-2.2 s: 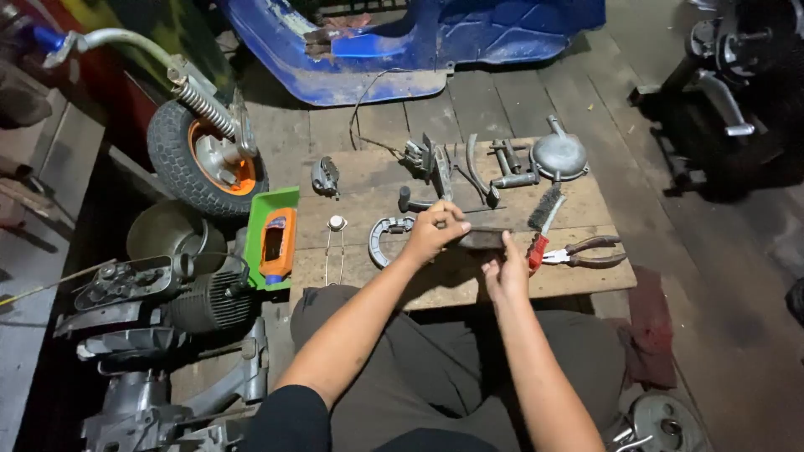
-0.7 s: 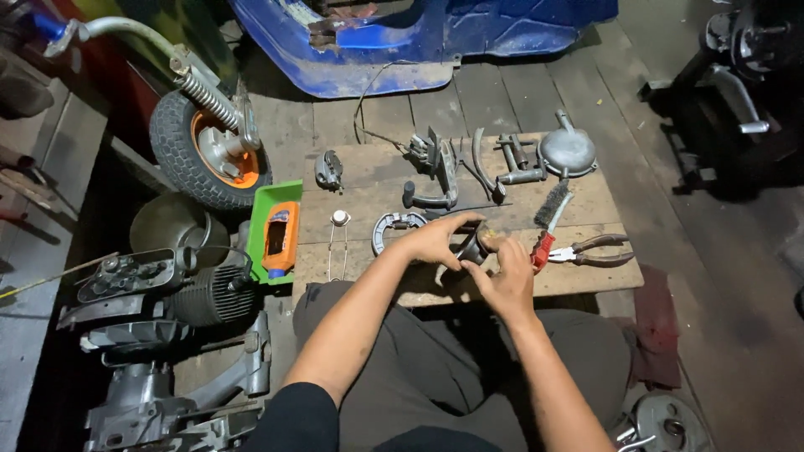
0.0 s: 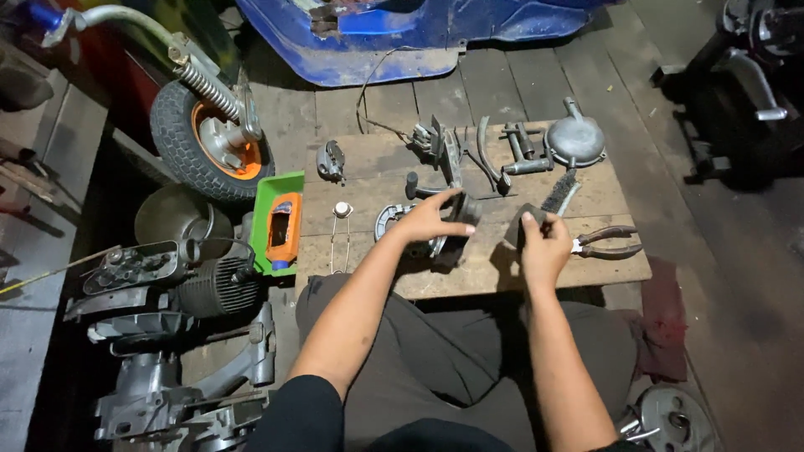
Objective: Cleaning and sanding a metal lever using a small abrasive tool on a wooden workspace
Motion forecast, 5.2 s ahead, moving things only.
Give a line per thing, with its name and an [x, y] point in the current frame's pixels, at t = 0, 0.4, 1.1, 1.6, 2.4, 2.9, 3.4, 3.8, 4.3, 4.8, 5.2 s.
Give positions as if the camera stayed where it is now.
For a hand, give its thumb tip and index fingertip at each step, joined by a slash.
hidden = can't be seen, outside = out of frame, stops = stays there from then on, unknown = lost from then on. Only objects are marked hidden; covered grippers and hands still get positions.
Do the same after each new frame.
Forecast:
rectangular metal cover: [455, 231] [448, 217] [455, 229] [404, 202] [391, 205] [384, 218] stops
curved metal lever: [484, 151] [483, 151] [491, 177] [495, 177] [504, 179] [456, 210] [487, 189] [483, 193] [499, 188] [493, 176] [488, 172]
small brown sandpaper piece: [524, 223] hidden hidden hidden [522, 209] [473, 241] [495, 207] [487, 219] [493, 203] [492, 190] [479, 192]
left hand: [471, 233]/[460, 190] [456, 184]/[430, 192] [469, 196]/[444, 202] [424, 176]/[382, 164] [418, 204]/[376, 177] [464, 205]/[464, 199] [482, 226]/[473, 208] [471, 223]/[462, 213] [483, 224]/[472, 228] [491, 212]/[472, 221] [480, 204]/[472, 208]
right hand: [526, 217]/[533, 216] [492, 184]/[498, 175] [508, 217]/[513, 216] [509, 216]/[508, 212] [510, 204]/[519, 199] [464, 242]/[470, 240] [505, 184]/[496, 203] [494, 205]/[493, 199] [486, 202]/[487, 195] [489, 189]/[495, 173] [531, 181]/[497, 171]

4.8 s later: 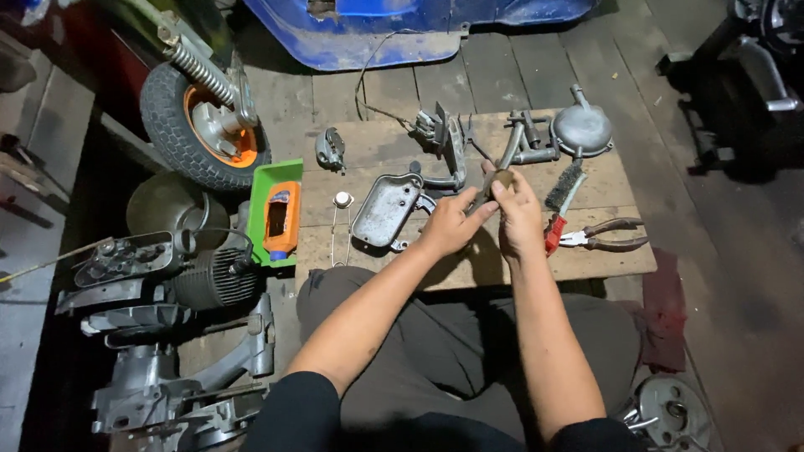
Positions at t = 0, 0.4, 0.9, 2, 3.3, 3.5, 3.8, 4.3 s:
rectangular metal cover: [384, 210] [384, 210] [375, 211] hidden [351, 142] [374, 156] stops
curved metal lever: [501, 169] [497, 165] [429, 131] [374, 107] [358, 120] [435, 143] [512, 181] [519, 203]
small brown sandpaper piece: [498, 183] [484, 184] [423, 150] [373, 131] [359, 132] [431, 156] [501, 189] [508, 211]
left hand: [496, 207]/[477, 215] [485, 198]/[477, 202] [421, 164]/[427, 190] [373, 145]/[382, 155] [360, 147]/[369, 164] [430, 174]/[427, 190] [491, 220]/[486, 214] [502, 250]/[503, 262]
right hand: [495, 182]/[501, 165] [538, 173]/[503, 162] [453, 192]/[466, 177] [378, 216]/[391, 193] [394, 138]/[387, 143] [435, 171]/[427, 176] [502, 181]/[487, 201] [501, 193]/[490, 221]

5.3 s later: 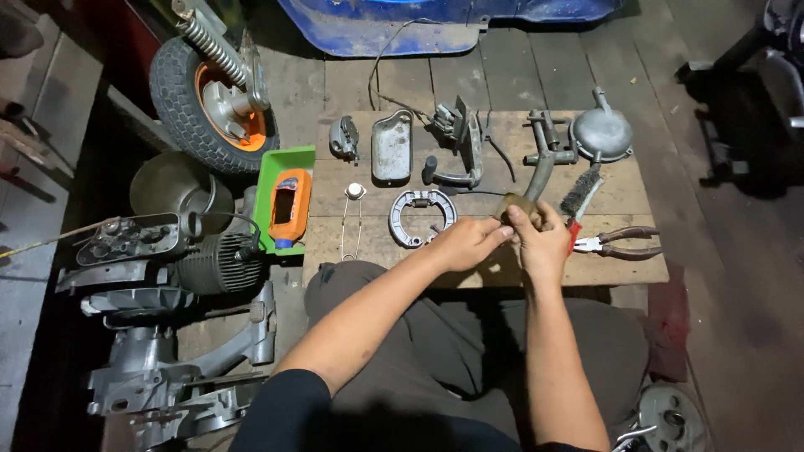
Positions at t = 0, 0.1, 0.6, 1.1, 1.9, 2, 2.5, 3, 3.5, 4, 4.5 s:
curved metal lever: [529, 198] [529, 198] [524, 207] [497, 223] [496, 230] [498, 234] [494, 226] [498, 234] [495, 232] [493, 227] [501, 226]
small brown sandpaper piece: [516, 207] [515, 208] [510, 214] [500, 216] [501, 215] [518, 203] [494, 220] [519, 200] [507, 209] [496, 216] [520, 189]
left hand: [510, 233]/[495, 245] [505, 232]/[491, 243] [504, 237]/[491, 241] [481, 257]/[465, 261] [481, 258]/[464, 266] [486, 259]/[470, 268] [481, 256]/[466, 265] [486, 258]/[468, 265] [480, 255]/[462, 262] [479, 250]/[461, 256] [487, 255]/[474, 257]
right hand: [506, 207]/[535, 205] [504, 205]/[548, 195] [509, 214]/[519, 215] [508, 221]/[507, 216] [501, 220]/[510, 219] [516, 207]/[518, 206] [490, 227]/[498, 225] [517, 208]/[519, 208] [505, 218]/[507, 220] [494, 226]/[498, 227] [518, 197]/[520, 198]

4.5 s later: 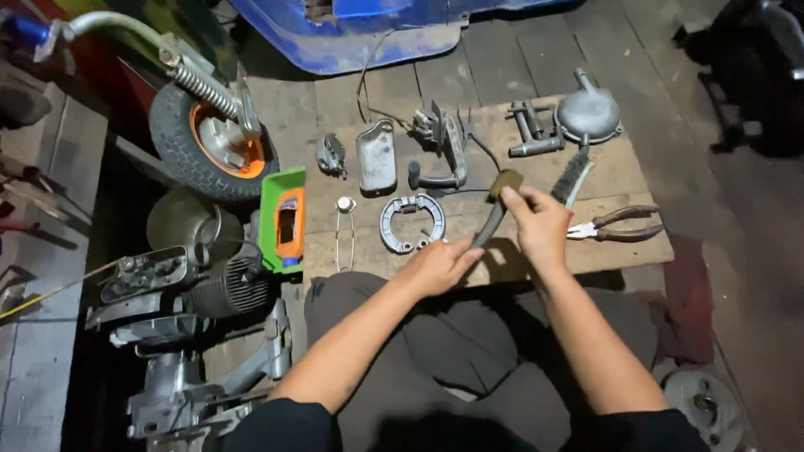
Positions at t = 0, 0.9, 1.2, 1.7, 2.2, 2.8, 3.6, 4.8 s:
small brown sandpaper piece: [506, 185] [500, 203] [487, 216] [517, 182] [508, 187] [485, 213] [491, 184] [486, 204]
right hand: [505, 193]/[509, 194] [494, 211]/[509, 209] [485, 223]/[490, 220] [510, 191]/[520, 193] [500, 200]/[506, 198] [494, 213]/[495, 211] [492, 187]/[499, 183] [487, 210]/[494, 206]

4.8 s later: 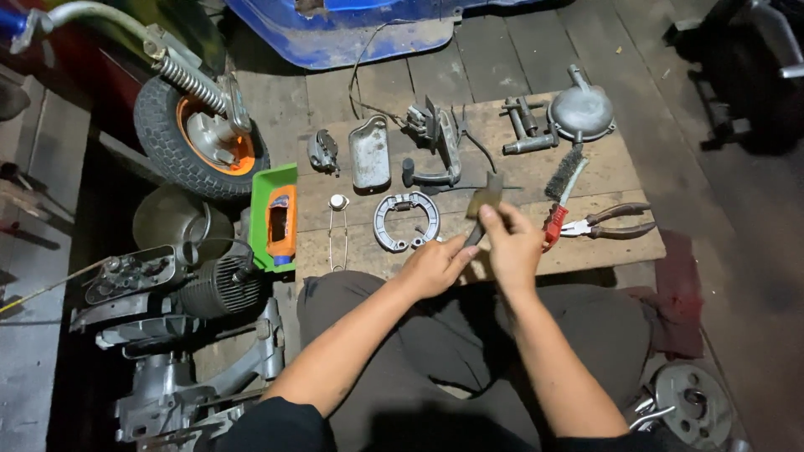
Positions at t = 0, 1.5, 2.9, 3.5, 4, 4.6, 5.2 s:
curved metal lever: [481, 222] [479, 217] [479, 220] [476, 222] [476, 218] [479, 227] [499, 215]
small brown sandpaper piece: [484, 203] [475, 210] [483, 194] [479, 202] [472, 216] [484, 198] [508, 181]
right hand: [484, 210]/[491, 206] [476, 216]/[492, 208] [483, 201]/[498, 194] [476, 210]/[492, 204] [473, 221]/[486, 214] [484, 206]/[492, 197] [511, 184]/[512, 174]

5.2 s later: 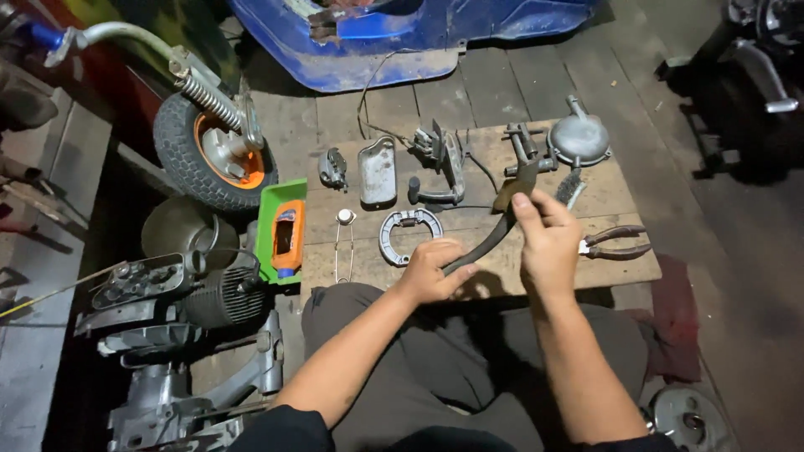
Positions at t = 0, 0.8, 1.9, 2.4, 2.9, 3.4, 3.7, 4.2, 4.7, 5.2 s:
curved metal lever: [502, 226] [502, 220] [506, 226] [500, 225] [492, 220] [493, 223] [497, 229] [493, 222] [479, 213] [482, 216]
small brown sandpaper piece: [513, 193] [494, 223] [506, 217] [506, 204] [490, 217] [487, 227] [504, 203] [498, 206] [484, 194] [489, 192]
right hand: [515, 196]/[516, 187] [490, 230]/[493, 224] [508, 223]/[510, 215] [506, 207]/[507, 205] [485, 223]/[491, 217] [480, 234]/[482, 233] [502, 211]/[501, 210] [493, 217]/[491, 214] [479, 201]/[478, 202] [485, 201]/[488, 205]

